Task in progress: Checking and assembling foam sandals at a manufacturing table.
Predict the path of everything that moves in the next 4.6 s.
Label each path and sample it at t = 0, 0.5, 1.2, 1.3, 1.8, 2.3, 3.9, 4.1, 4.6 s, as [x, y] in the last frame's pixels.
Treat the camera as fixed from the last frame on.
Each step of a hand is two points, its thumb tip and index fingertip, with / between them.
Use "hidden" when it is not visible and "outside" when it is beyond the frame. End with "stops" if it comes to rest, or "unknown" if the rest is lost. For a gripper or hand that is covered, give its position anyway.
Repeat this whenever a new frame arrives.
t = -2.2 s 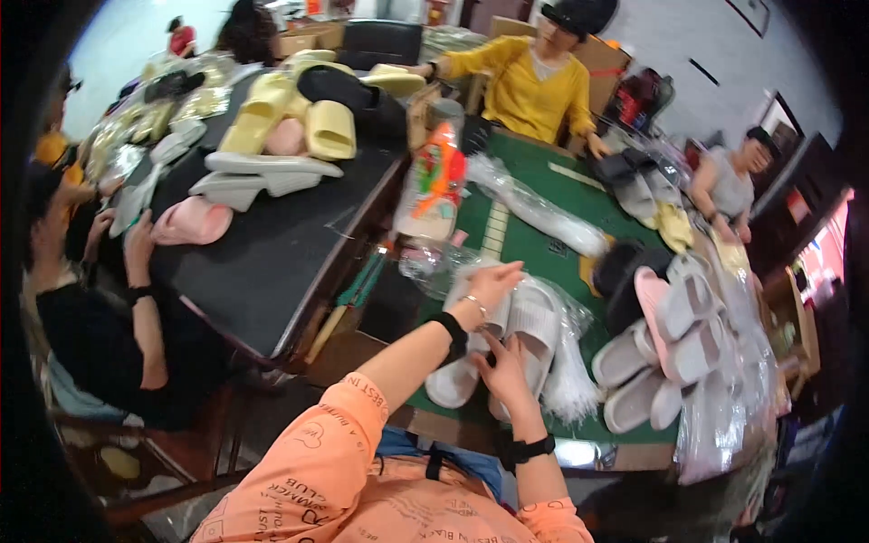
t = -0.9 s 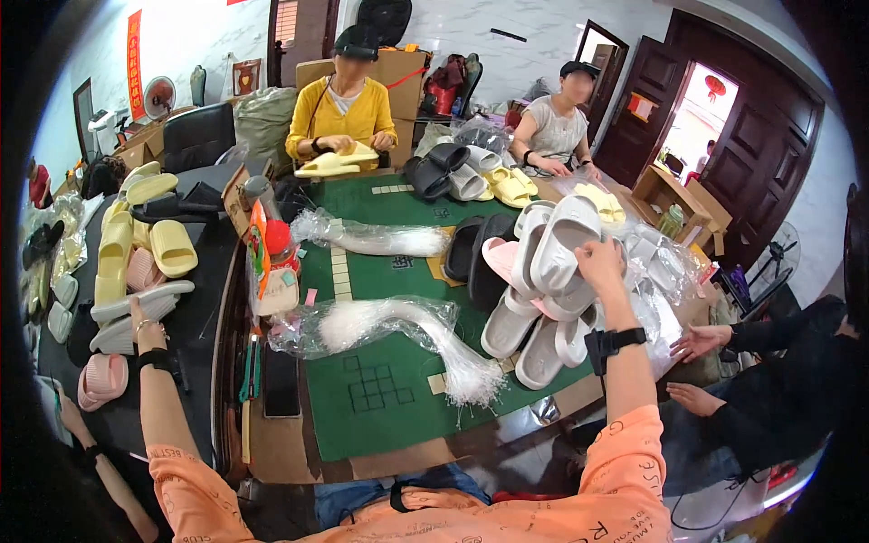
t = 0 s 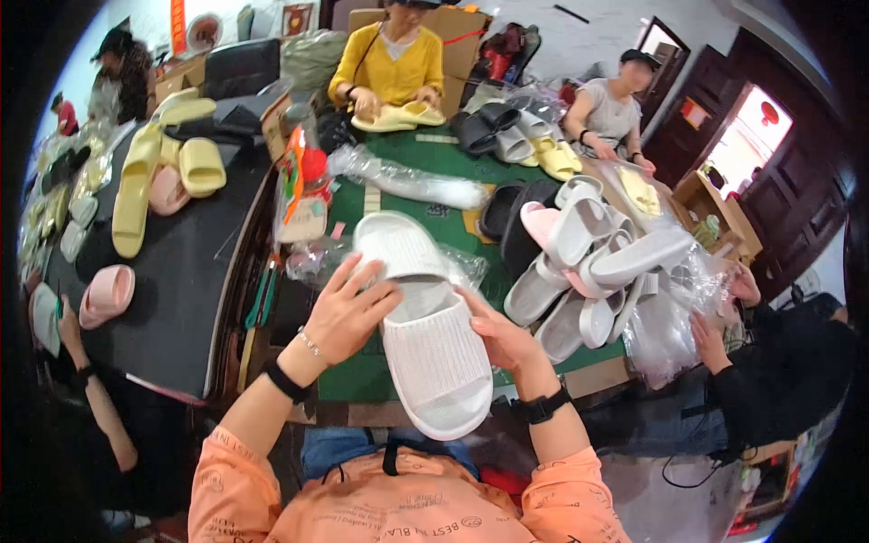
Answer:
light gray foam sandal: [434, 356] [432, 380] [428, 346] [433, 336] [373, 322] [354, 321] [357, 306] [357, 306] [360, 327]
light gray foam sandal: [402, 258] [432, 278] [486, 276] [530, 279] [430, 309] [424, 313] stops
left hand: [372, 316]/[393, 297] [396, 343]/[411, 322] [425, 379]/[424, 361] [405, 388]/[402, 378] [337, 316]/[337, 312] [324, 317]/[324, 314] [449, 357]/[472, 329] [414, 327]/[433, 307] [364, 257]/[362, 262]
right hand: [476, 315]/[446, 291] [475, 362]/[438, 354] [477, 338]/[456, 319] [520, 323]/[491, 306] [448, 327]/[445, 310] [464, 333]/[474, 313] [582, 410]/[548, 425] [481, 354]/[467, 370] [357, 336]/[351, 313]

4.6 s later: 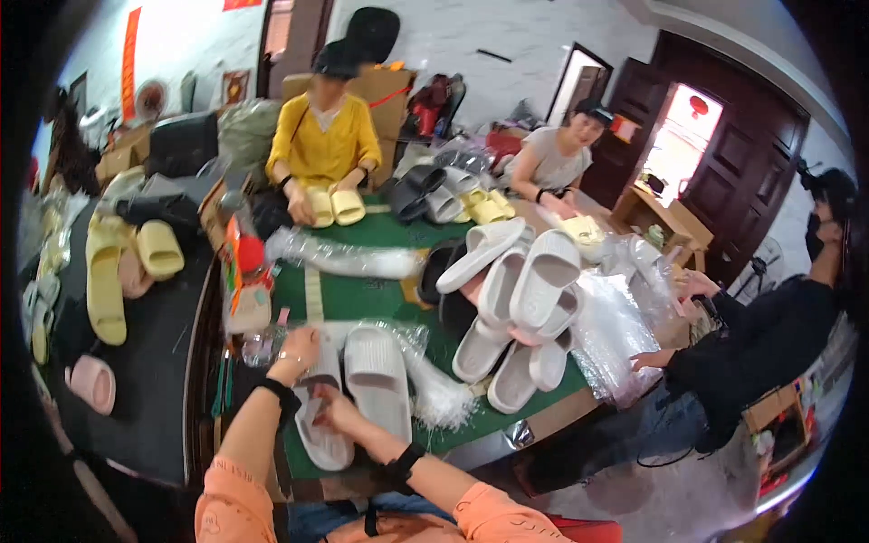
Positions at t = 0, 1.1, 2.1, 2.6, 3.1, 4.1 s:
left hand: [317, 332]/[315, 337] [310, 313]/[316, 312] [361, 335]/[363, 331] [362, 335]/[357, 330] [336, 315]/[337, 313] [339, 326]/[344, 326]
right hand: [321, 409]/[311, 388] [374, 433]/[356, 418] [375, 376]/[377, 382] [370, 373]/[367, 375] [353, 330]/[353, 330] [357, 326]/[358, 320]

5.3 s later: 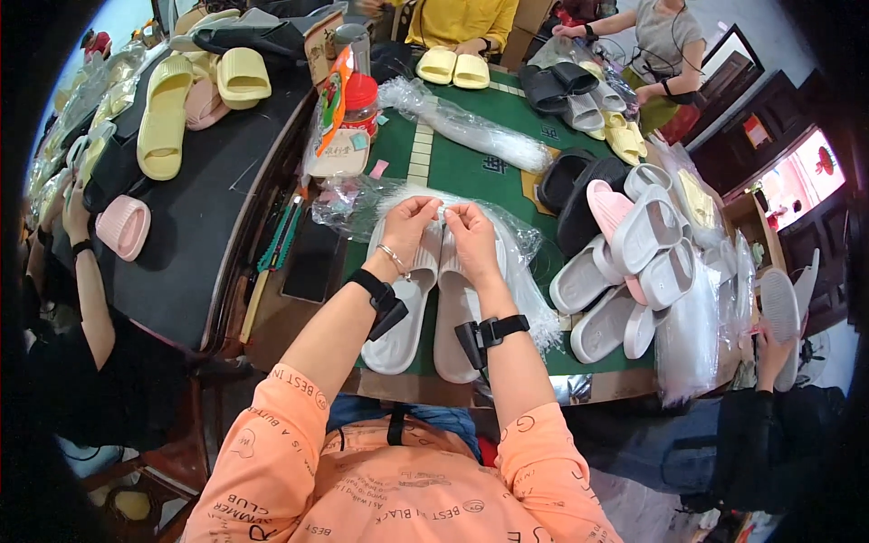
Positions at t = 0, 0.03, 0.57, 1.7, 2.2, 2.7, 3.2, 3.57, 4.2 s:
light gray foam sandal: [403, 299] [403, 299] [403, 299] [450, 260] [673, 208] [656, 209] [651, 190] stops
light gray foam sandal: [462, 301] [462, 301] [462, 301] [528, 244] [712, 232] [693, 237] [690, 224] stops
yellow foam sandal: [160, 133] [160, 133] [160, 133] [160, 133] [176, 122] [177, 120] [449, 232] [429, 248] [471, 289]
yellow foam sandal: [171, 77] [171, 77] [171, 77] [171, 77] [182, 80] [155, 63] [559, 164] [584, 295] [418, 366]
left hand: [436, 202]/[441, 203] [437, 202]/[441, 204] [440, 211]/[442, 216] [235, 127]/[235, 116] [178, 152]/[181, 156] [187, 153]/[191, 133] [366, 275]/[376, 250] [352, 217]/[359, 200] [426, 240]/[431, 232]
right hand: [448, 213]/[447, 214] [449, 212]/[448, 213] [447, 214]/[445, 217] [469, 299]/[500, 266] [694, 217]/[712, 211] [657, 230]/[673, 212] [539, 209]/[537, 196] [606, 292]/[585, 256] [456, 347]/[449, 321]

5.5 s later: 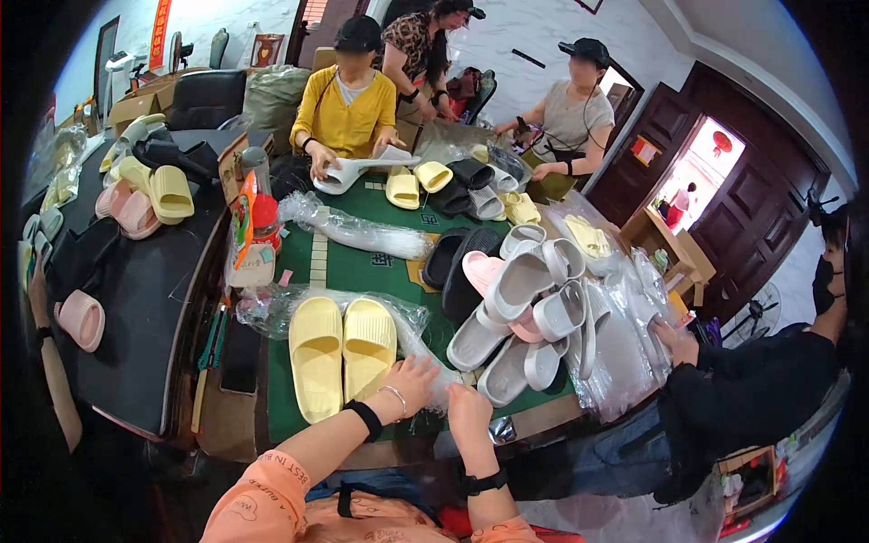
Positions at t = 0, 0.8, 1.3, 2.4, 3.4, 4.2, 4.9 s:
yellow foam sandal: [316, 358] [316, 358] [316, 371] [317, 371] [306, 376] [318, 377] [319, 373]
left hand: [427, 396]/[436, 368] [415, 386]/[415, 367] [314, 309]/[308, 314] [325, 317]/[323, 320] [317, 305]/[314, 294] [360, 313]/[358, 315] [364, 311]/[362, 314]
right hand: [452, 391]/[454, 395] [546, 421]/[545, 424] [312, 369]/[305, 355] [339, 388]/[334, 383] [377, 395]/[373, 392] [382, 395]/[373, 402] [374, 399]/[371, 408]

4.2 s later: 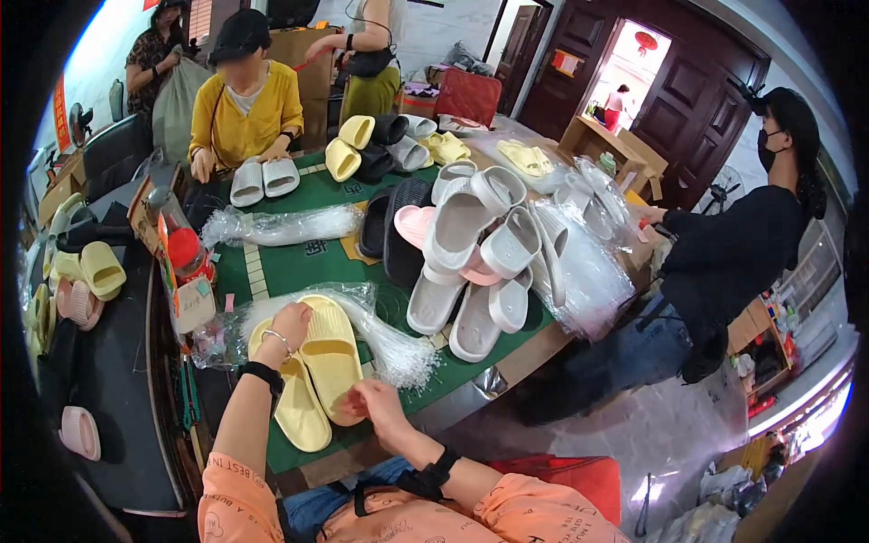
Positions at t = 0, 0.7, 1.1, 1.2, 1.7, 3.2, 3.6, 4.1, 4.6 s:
left hand: [308, 311]/[308, 313] [311, 307]/[311, 310] [316, 315]/[318, 315] [317, 313]/[321, 312] [326, 315]/[329, 306] [301, 320]/[294, 312] [280, 311]/[282, 310] stops
right hand: [355, 387]/[349, 398] [349, 395]/[350, 405] [326, 345]/[320, 350] [328, 337]/[322, 340] [322, 339]/[323, 341] [301, 313]/[303, 315] [302, 299]/[300, 300] [291, 316]/[288, 320] [291, 317]/[289, 322]

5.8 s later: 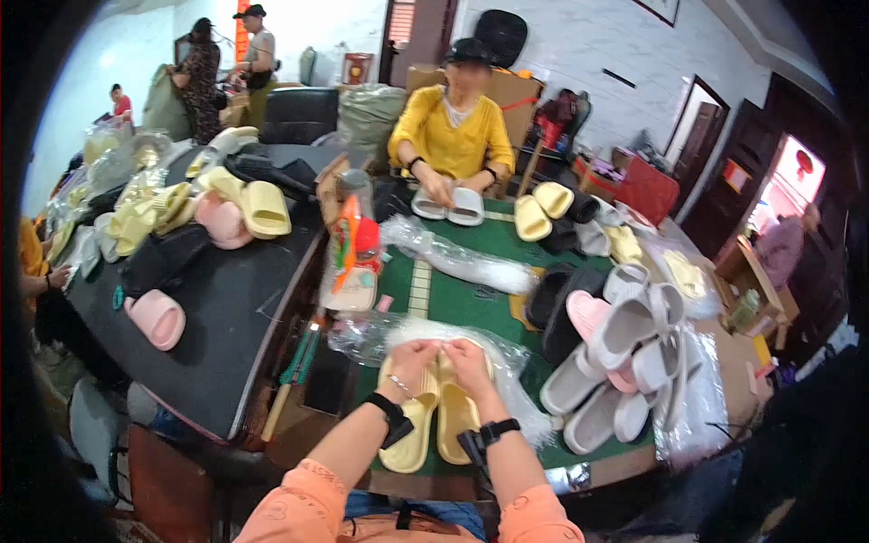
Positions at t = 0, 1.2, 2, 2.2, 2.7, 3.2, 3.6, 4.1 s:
yellow foam sandal: [409, 410] [413, 396] [668, 311] [685, 322] [674, 336] stops
yellow foam sandal: [462, 405] [473, 376] [681, 296] [704, 305] [694, 324] stops
left hand: [440, 346]/[442, 347] [433, 378]/[449, 374] unknown
right hand: [448, 346]/[446, 347] [430, 416]/[446, 392] [692, 285]/[691, 281] [690, 306]/[687, 306] [694, 313]/[707, 291] [632, 351]/[640, 333] [615, 352]/[618, 335] [616, 345]/[613, 329]

